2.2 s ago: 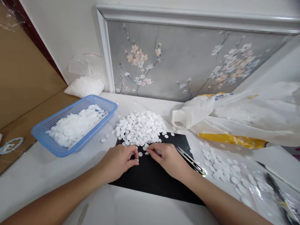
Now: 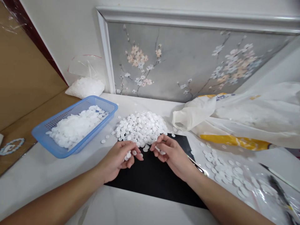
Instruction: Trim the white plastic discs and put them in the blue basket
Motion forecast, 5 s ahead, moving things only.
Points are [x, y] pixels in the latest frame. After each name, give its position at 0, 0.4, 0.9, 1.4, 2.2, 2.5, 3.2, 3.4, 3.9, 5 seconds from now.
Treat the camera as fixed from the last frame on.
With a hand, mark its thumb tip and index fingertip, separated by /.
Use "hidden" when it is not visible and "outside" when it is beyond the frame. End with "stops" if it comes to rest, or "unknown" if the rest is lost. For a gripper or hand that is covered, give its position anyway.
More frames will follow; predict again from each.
handful of white plastic discs: [128, 155] [117, 150] [113, 147] [115, 148] [117, 151] hidden hidden hidden hidden hidden
left hand: [137, 142]/[138, 153] [128, 132]/[122, 144] [124, 129]/[118, 141] [124, 145]/[122, 146] [126, 149]/[123, 144] [134, 137]/[135, 145] [134, 149]/[135, 150] [135, 152]/[135, 153] [134, 144]/[135, 149] [146, 152]/[141, 164]
right hand: [155, 143]/[158, 145] [151, 147]/[147, 148] [149, 150]/[148, 152] [156, 151]/[157, 152] [159, 148]/[160, 145] [147, 153]/[144, 152] [147, 151]/[147, 153] [147, 152]/[144, 155] [158, 140]/[162, 145] [144, 153]/[150, 159]

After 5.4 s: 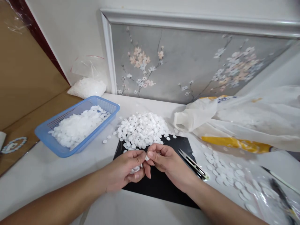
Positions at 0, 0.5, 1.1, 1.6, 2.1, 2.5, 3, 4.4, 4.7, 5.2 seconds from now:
metal thread snips: [194, 164] [194, 164] [194, 164] [194, 164] [194, 164] [184, 159] [159, 165] [156, 168] [195, 154] [203, 165]
handful of white plastic discs: [135, 169] [132, 164] [133, 165] [134, 166] [129, 168] [137, 176] [142, 173] [143, 182] [127, 155] [79, 118]
left hand: [149, 152]/[146, 163] [145, 156]/[138, 159] [149, 156]/[147, 164] [144, 153]/[143, 160] [139, 153]/[134, 155] [152, 161]/[153, 165] [155, 163]/[151, 170] [156, 169]/[151, 174] [139, 141]/[136, 147] [83, 114]/[83, 115]
right hand: [148, 151]/[151, 158] [154, 146]/[155, 151] [148, 153]/[149, 157] [146, 150]/[148, 162] [128, 157]/[124, 162] [187, 159]/[184, 156] [166, 170]/[156, 153] [164, 171]/[154, 157] [193, 154]/[189, 148] [157, 172]/[153, 173]

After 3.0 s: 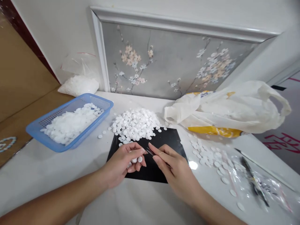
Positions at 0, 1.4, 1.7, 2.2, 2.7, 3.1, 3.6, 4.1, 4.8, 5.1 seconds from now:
metal thread snips: [151, 152] [149, 155] [182, 143] [189, 152] stops
handful of white plastic discs: [136, 161] [137, 167] [121, 144] [73, 115] hidden hidden hidden hidden hidden hidden
small heap of white plastic discs: hidden hidden hidden hidden [132, 134] [136, 134] [142, 146] [144, 148] [142, 140] [142, 140]
left hand: [147, 151]/[144, 157] [149, 155]/[144, 160] [132, 131]/[129, 137] [77, 111]/[77, 112] [129, 138]/[127, 122] [139, 140]/[135, 128] [142, 155]/[142, 148] [134, 144]/[135, 148] [137, 157]/[138, 158] [137, 158]/[140, 164]
right hand: [157, 156]/[149, 143] [155, 157]/[147, 146] [180, 143]/[177, 138] [149, 160]/[146, 162] [132, 157]/[134, 160] [140, 134]/[135, 130] [148, 155]/[143, 159] [160, 145]/[155, 146] [149, 158]/[149, 158] [154, 156]/[154, 160]

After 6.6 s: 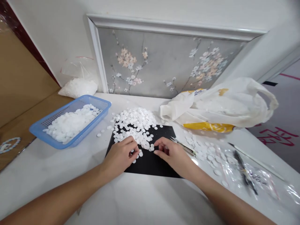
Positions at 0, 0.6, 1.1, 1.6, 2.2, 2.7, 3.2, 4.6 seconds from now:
white plastic disc: hidden hidden [134, 162] [140, 155] [140, 157] stops
white plastic disc: [155, 152] [152, 159] [153, 158] [153, 159] [158, 164] [158, 164] [157, 155] hidden
left hand: [136, 150]/[136, 155] [138, 159]/[136, 160] [141, 159]/[141, 161] [143, 155]/[144, 154] [144, 155]/[143, 156] [142, 151]/[143, 155] [142, 150]/[143, 155] [145, 158]/[144, 158]
right hand: [157, 150]/[156, 148] [158, 153]/[156, 160] [169, 142]/[169, 147] [155, 154]/[155, 159] [159, 149]/[159, 150] [161, 162]/[160, 165] [156, 151]/[159, 155] [162, 142]/[163, 147]

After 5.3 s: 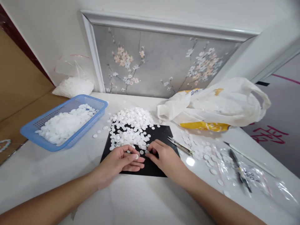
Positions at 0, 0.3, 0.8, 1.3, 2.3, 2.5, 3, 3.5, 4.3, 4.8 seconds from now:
metal thread snips: [180, 146] [180, 146] [180, 146] [180, 146] [180, 146] [180, 146] [181, 139] [160, 153] [156, 158] [156, 158]
white plastic disc: [136, 156] [135, 154] [136, 156] [136, 153] [79, 111] [130, 152] [154, 157] [150, 155] [152, 158] [153, 159]
white plastic disc: [147, 153] [145, 160] [145, 159] [145, 159] hidden hidden hidden hidden hidden hidden
left hand: [140, 153]/[137, 156] [138, 151]/[134, 155] [139, 154]/[135, 156] [138, 150]/[134, 155] [85, 112]/[82, 115] [131, 148]/[128, 148] [158, 155]/[155, 159] [153, 152]/[152, 155] [155, 156]/[156, 158] [156, 158]/[157, 159]
right hand: [148, 154]/[148, 155] [148, 162]/[149, 162] [152, 157]/[151, 159] [147, 158]/[147, 159] [100, 118]/[94, 118] [162, 134]/[160, 133] [181, 141]/[177, 142] [165, 157]/[156, 146] [163, 161]/[153, 152] [163, 161]/[153, 152]

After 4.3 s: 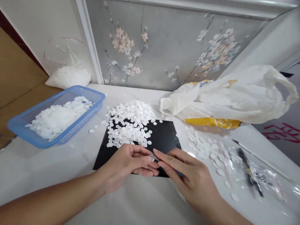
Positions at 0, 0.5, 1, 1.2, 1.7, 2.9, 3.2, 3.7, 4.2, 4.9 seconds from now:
metal thread snips: [157, 158] [157, 159] [160, 156] [158, 159] [157, 161] hidden hidden [182, 150] stops
left hand: [156, 157]/[157, 158] [156, 158]/[157, 159] [156, 159]/[156, 160] [156, 158]/[157, 160] [157, 160]/[158, 162] [113, 131]/[112, 132] [117, 143]/[119, 143] [124, 159]/[122, 158] [122, 157]/[120, 160] [120, 154]/[116, 159]
right hand: [165, 162]/[153, 151] [165, 162]/[153, 151] [167, 160]/[156, 152] [167, 162]/[155, 153] [165, 164]/[154, 154] [160, 175]/[157, 148] [158, 153]/[159, 149] [140, 156]/[140, 159] [148, 147]/[144, 151] [146, 148]/[144, 153]

